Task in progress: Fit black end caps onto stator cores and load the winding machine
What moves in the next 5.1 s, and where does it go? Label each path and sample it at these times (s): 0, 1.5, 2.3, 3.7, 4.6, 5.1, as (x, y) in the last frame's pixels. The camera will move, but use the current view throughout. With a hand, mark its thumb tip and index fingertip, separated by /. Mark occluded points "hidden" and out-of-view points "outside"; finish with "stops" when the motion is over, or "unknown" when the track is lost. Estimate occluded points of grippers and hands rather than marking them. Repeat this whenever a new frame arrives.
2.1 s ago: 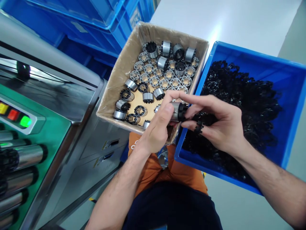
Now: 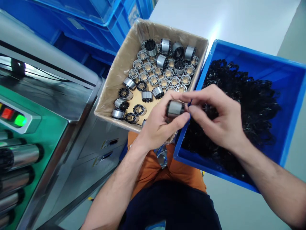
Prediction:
silver stator core: hidden (169, 94) (171, 97) (168, 112) (176, 112) (176, 117)
black plastic end cap: hidden hidden (210, 102) (202, 108) (184, 115) (182, 118)
black plastic end cap: hidden hidden hidden (219, 109) (204, 119) (201, 121)
black plastic end cap: hidden hidden hidden (227, 112) (212, 119) (209, 121)
left hand: (188, 114)/(184, 101) (172, 92)/(173, 94) (181, 84)/(175, 98) (203, 116)/(184, 108) (180, 100)/(186, 99) (177, 109)/(191, 102)
right hand: (193, 105)/(185, 100) (190, 117)/(193, 108) (199, 112)/(199, 100) (203, 107)/(201, 92) (189, 111)/(183, 109) (188, 115)/(181, 113)

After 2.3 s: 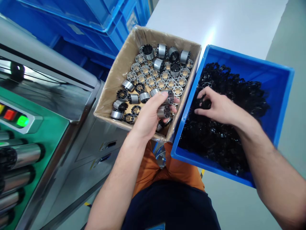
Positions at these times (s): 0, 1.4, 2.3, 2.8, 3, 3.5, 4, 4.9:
silver stator core: (167, 97) (164, 111) (171, 111) (172, 115) (174, 109) (163, 98) (171, 106) hidden
silver stator core: (164, 112) hidden hidden hidden hidden (161, 114) (166, 121) (153, 103)
black plastic end cap: (205, 102) (194, 106) (179, 113) (178, 116) (178, 109) hidden hidden hidden
black plastic end cap: hidden (209, 106) (197, 116) (194, 119) (193, 114) (179, 110) (176, 106) hidden
black plastic end cap: hidden (216, 109) (204, 116) (202, 118) (202, 115) (210, 118) (199, 121) (199, 118)
left hand: (176, 85)/(171, 99) (196, 113)/(179, 107) (175, 99)/(181, 99) (172, 107)/(185, 102) (167, 101)/(183, 101) (159, 83)/(171, 88) (167, 93)/(179, 99) (160, 101)/(151, 92)
right hand: (195, 112)/(195, 100) (194, 105)/(194, 91) (183, 109)/(178, 108) (183, 113)/(176, 111) (178, 111)/(191, 106) (181, 110)/(183, 104) (177, 118)/(175, 101) (179, 118)/(190, 112)

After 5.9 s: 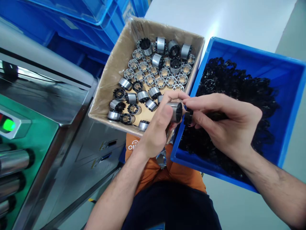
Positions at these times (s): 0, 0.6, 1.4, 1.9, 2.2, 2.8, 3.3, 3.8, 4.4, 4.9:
silver stator core: (175, 112) (174, 115) (177, 127) (174, 103) (177, 110) hidden hidden hidden hidden hidden
silver stator core: hidden hidden hidden hidden hidden hidden hidden (164, 95) (173, 115) (169, 112)
black plastic end cap: (188, 118) (181, 117) (177, 121) hidden hidden hidden hidden hidden hidden hidden
black plastic end cap: hidden hidden hidden (193, 107) (183, 111) hidden hidden hidden hidden hidden
black plastic end cap: hidden hidden hidden hidden hidden hidden hidden (229, 84) (193, 112) (186, 114)
left hand: (175, 104)/(186, 102) (177, 108)/(191, 99) (209, 139)/(188, 130) (175, 92)/(180, 96) (172, 92)/(184, 105) (163, 111)/(157, 103) (168, 106)/(172, 104) (171, 98)/(170, 94) (200, 127)/(187, 108) (177, 113)/(178, 107)
right hand: (188, 110)/(185, 106) (184, 113)/(176, 107) unknown

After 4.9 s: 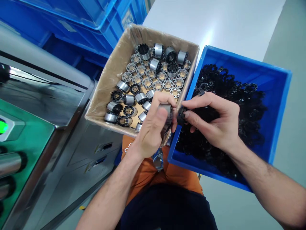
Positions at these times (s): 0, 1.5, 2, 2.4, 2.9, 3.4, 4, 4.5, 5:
silver stator core: (165, 114) (172, 132) (159, 116) (168, 111) (167, 113) hidden hidden hidden hidden
silver stator core: hidden hidden hidden (162, 128) (154, 118) (147, 108) (161, 124) (168, 113) (169, 116)
black plastic end cap: (182, 116) (173, 126) (154, 119) hidden hidden hidden hidden hidden hidden
black plastic end cap: hidden (196, 120) (183, 114) (175, 111) (175, 113) hidden hidden hidden hidden
black plastic end cap: hidden hidden hidden hidden hidden (189, 113) (183, 116) (181, 114) (177, 116)
left hand: (173, 115)/(175, 109) (199, 142)/(188, 125) (178, 115)/(176, 103) (165, 101)/(176, 106) (177, 120)/(176, 104) (161, 109)/(156, 94) (183, 127)/(168, 115) (164, 99)/(177, 112) (171, 111)/(182, 101)
right hand: (179, 114)/(180, 109) (194, 90)/(201, 102) (183, 123)/(187, 117) (167, 125)/(174, 106) (169, 125)/(176, 102) (177, 122)/(187, 110) (182, 116)/(183, 110) (181, 111)/(178, 102) (181, 112)/(172, 110)

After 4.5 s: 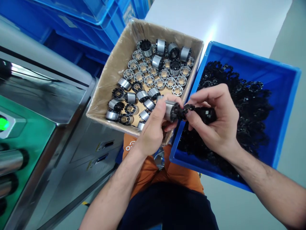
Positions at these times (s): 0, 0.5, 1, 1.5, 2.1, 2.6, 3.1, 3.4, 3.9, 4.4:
silver stator core: (171, 111) (173, 115) (176, 115) (156, 108) (171, 109) (173, 111) (163, 109) hidden hidden hidden
silver stator core: hidden hidden hidden hidden hidden hidden hidden hidden (167, 66) (169, 103)
silver stator core: hidden hidden hidden hidden hidden hidden hidden hidden (169, 84) (170, 120)
black plastic end cap: hidden hidden (199, 117) (199, 115) (179, 110) (178, 112) hidden hidden hidden hidden
black plastic end cap: hidden hidden hidden hidden (201, 116) (200, 116) (218, 92) (206, 98) (202, 106) (188, 103)
left hand: (168, 97)/(180, 110) (174, 109)/(186, 99) (174, 102)/(188, 105) (170, 90)/(172, 101) (168, 94)/(180, 103) (172, 98)/(184, 102) (176, 112)/(170, 106) (176, 89)/(178, 84) (171, 85)/(168, 73) (161, 78)/(176, 101)
right hand: (185, 109)/(182, 100) (184, 111)/(175, 109) (184, 112)/(181, 106) (176, 129)/(183, 109) (176, 121)/(177, 102) (172, 128)/(180, 110) (204, 92)/(204, 90) (195, 97)/(205, 87) (202, 99)/(197, 95) (181, 120)/(186, 96)

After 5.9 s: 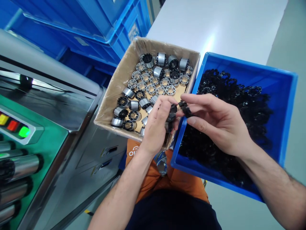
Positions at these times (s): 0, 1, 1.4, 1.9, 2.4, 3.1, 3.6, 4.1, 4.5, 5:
silver stator core: hidden hidden (165, 116) (163, 113) (161, 111) (166, 125) (172, 120) (172, 122) (171, 123) (166, 123)
black plastic end cap: hidden hidden hidden (221, 94) (226, 92) (184, 118) (177, 122) (177, 123) (175, 124) (170, 117)
black plastic end cap: hidden hidden hidden hidden (234, 99) (204, 117) hidden hidden hidden (194, 121)
left hand: (167, 94)/(175, 104) (166, 119)/(160, 103) (186, 100)/(185, 103) (169, 99)/(174, 104) (175, 115)/(167, 103) (185, 129)/(177, 126) (169, 110)/(186, 107) (171, 112)/(186, 112) (166, 111)/(186, 113) (192, 129)/(181, 119)
right hand: (185, 122)/(178, 97) (200, 111)/(202, 95) (201, 111)/(202, 96) (208, 99)/(212, 95) (217, 79)/(226, 83) (181, 120)/(188, 112) (181, 119)/(175, 118) (181, 117)/(173, 120) (177, 125)/(173, 124) (187, 139)/(200, 112)

